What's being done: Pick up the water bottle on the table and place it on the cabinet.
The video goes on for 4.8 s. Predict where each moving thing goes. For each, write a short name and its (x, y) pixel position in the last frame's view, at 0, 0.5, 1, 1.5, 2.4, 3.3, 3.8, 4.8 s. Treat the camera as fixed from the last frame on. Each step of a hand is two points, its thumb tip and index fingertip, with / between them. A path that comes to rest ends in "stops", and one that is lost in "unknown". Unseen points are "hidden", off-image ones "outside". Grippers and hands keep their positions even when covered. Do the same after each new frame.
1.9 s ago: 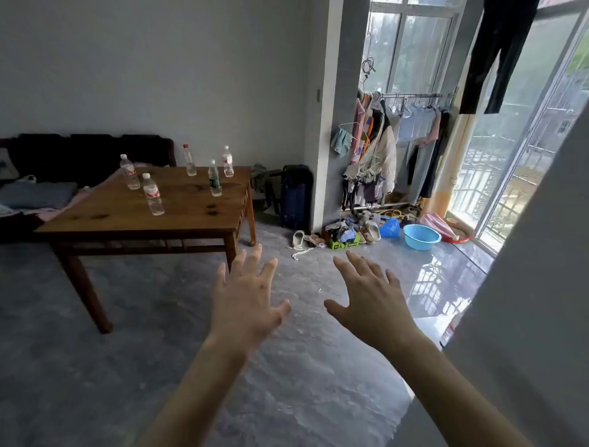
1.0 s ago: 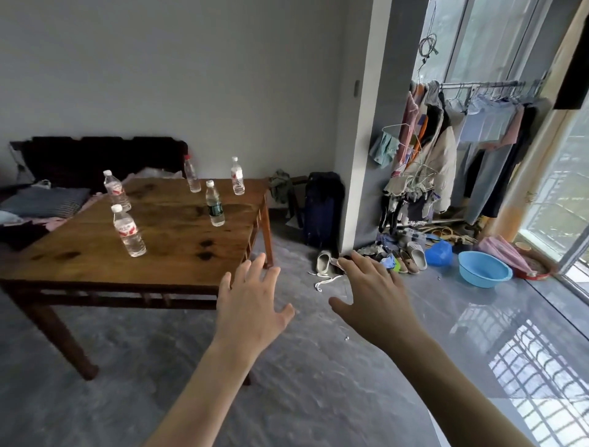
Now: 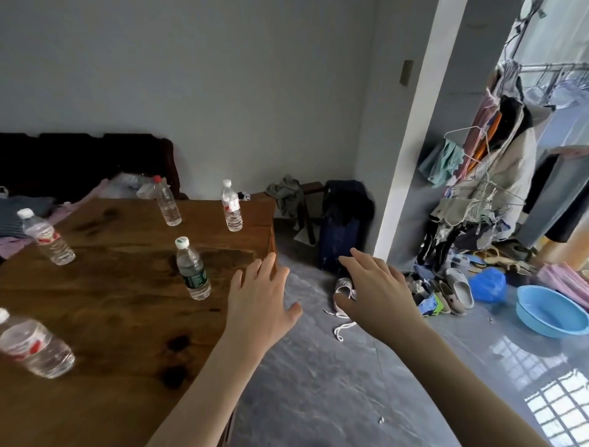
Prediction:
clear water bottle with white cap and red label: (231, 206) (231, 206) (231, 206) (231, 206) (231, 206) (226, 183) (230, 168) (242, 149)
left hand: (305, 297)/(290, 261) (314, 216)/(299, 200) (300, 189)/(287, 181) (281, 180)/(271, 176) (246, 203)/(224, 210) (235, 176)/(216, 177) (239, 162)/(218, 159) (249, 146)/(233, 137)
right hand: (335, 292)/(340, 253) (336, 204)/(335, 183) (310, 178)/(307, 164) (277, 166)/(273, 158) (247, 205)/(236, 203) (240, 199)/(237, 205) (242, 187)/(237, 194) (250, 169)/(246, 178)

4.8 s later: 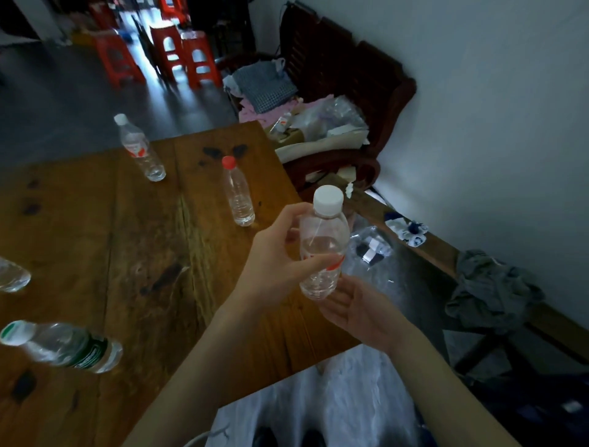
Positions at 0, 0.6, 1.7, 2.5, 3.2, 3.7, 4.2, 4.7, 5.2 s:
clear water bottle with white cap and red label: (323, 244) (19, 316) hidden hidden hidden hidden hidden outside outside
left hand: (338, 256)/(318, 205) (37, 324)/outside unknown
right hand: (338, 277)/(318, 280) (124, 317)/(111, 336) outside unknown

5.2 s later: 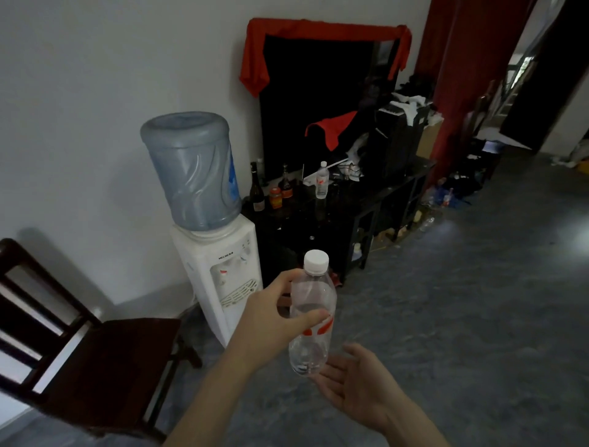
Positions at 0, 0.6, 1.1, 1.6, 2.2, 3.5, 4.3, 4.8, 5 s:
clear water bottle with white cap and red label: (312, 314) (301, 209) (289, 184) (284, 176) (286, 188) (290, 187) stops
left hand: (324, 314)/(310, 276) (308, 206)/(298, 188) (296, 184)/(285, 173) (292, 177)/(281, 170) (292, 190)/(283, 184) (286, 186)/(278, 176) (283, 175)/(274, 165) (261, 179)/(259, 165) (256, 182)/(253, 168)
right hand: (337, 346)/(315, 363) (317, 239)/(303, 249) (302, 212)/(294, 220) (298, 201)/(292, 208) (295, 202)/(290, 205) (302, 177)/(303, 181) (300, 167)/(301, 154) (292, 168)/(287, 155) (288, 170)/(280, 157)

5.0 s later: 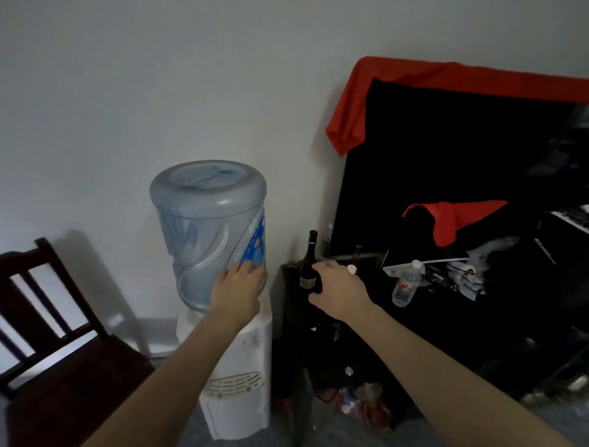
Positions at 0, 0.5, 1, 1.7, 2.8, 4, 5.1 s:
left hand: (253, 295)/(264, 270) (71, 389)/(75, 347) unknown
right hand: (311, 295)/(314, 265) (158, 348)/(154, 317) outside unknown

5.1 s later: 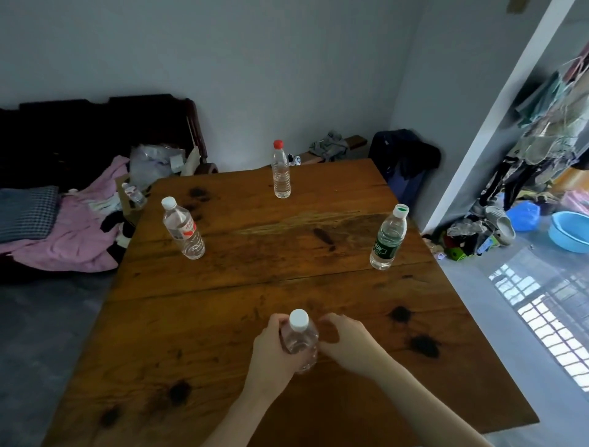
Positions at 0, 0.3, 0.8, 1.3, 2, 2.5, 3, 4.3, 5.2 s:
clear water bottle with white cap and red label: (299, 341) (289, 317) (290, 293) (311, 300) (476, 353) hidden hidden hidden hidden
left hand: (317, 350)/(296, 323) (302, 326)/(287, 291) (300, 303)/(293, 258) (324, 311)/(312, 266) (483, 381)/(519, 329) unknown
right hand: (314, 340)/(319, 315) (322, 325)/(313, 319) (334, 308)/(309, 326) (344, 313)/(318, 331) (491, 392)/(444, 381) outside unknown

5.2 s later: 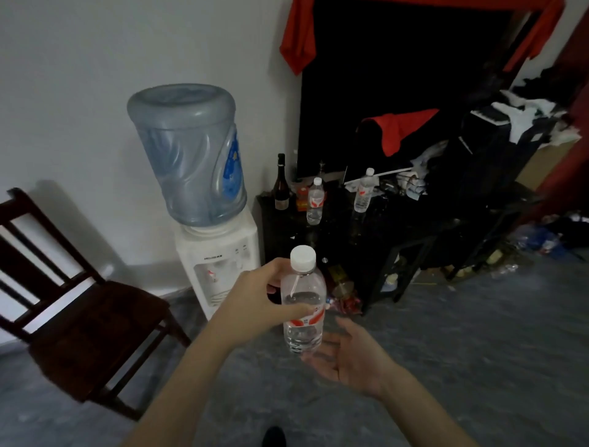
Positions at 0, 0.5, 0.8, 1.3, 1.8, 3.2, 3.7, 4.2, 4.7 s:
clear water bottle with white cap and red label: (303, 300) (309, 222) (323, 200) (336, 188) (333, 204) (331, 220) stops
left hand: (313, 309)/(306, 267) (316, 225)/(312, 201) (330, 200)/(325, 182) (345, 186)/(335, 178) (340, 205)/(332, 196) (313, 196)/(305, 180) (306, 175)/(292, 155) (307, 200)/(286, 180) (290, 287)/(240, 277)
right hand: (333, 319)/(306, 340) (331, 244)/(313, 259) (341, 225)/(326, 238) (343, 213)/(335, 222) (339, 220)/(333, 224) (338, 177)/(336, 182) (327, 164)/(323, 141) (328, 193)/(321, 175) (301, 263)/(276, 244)

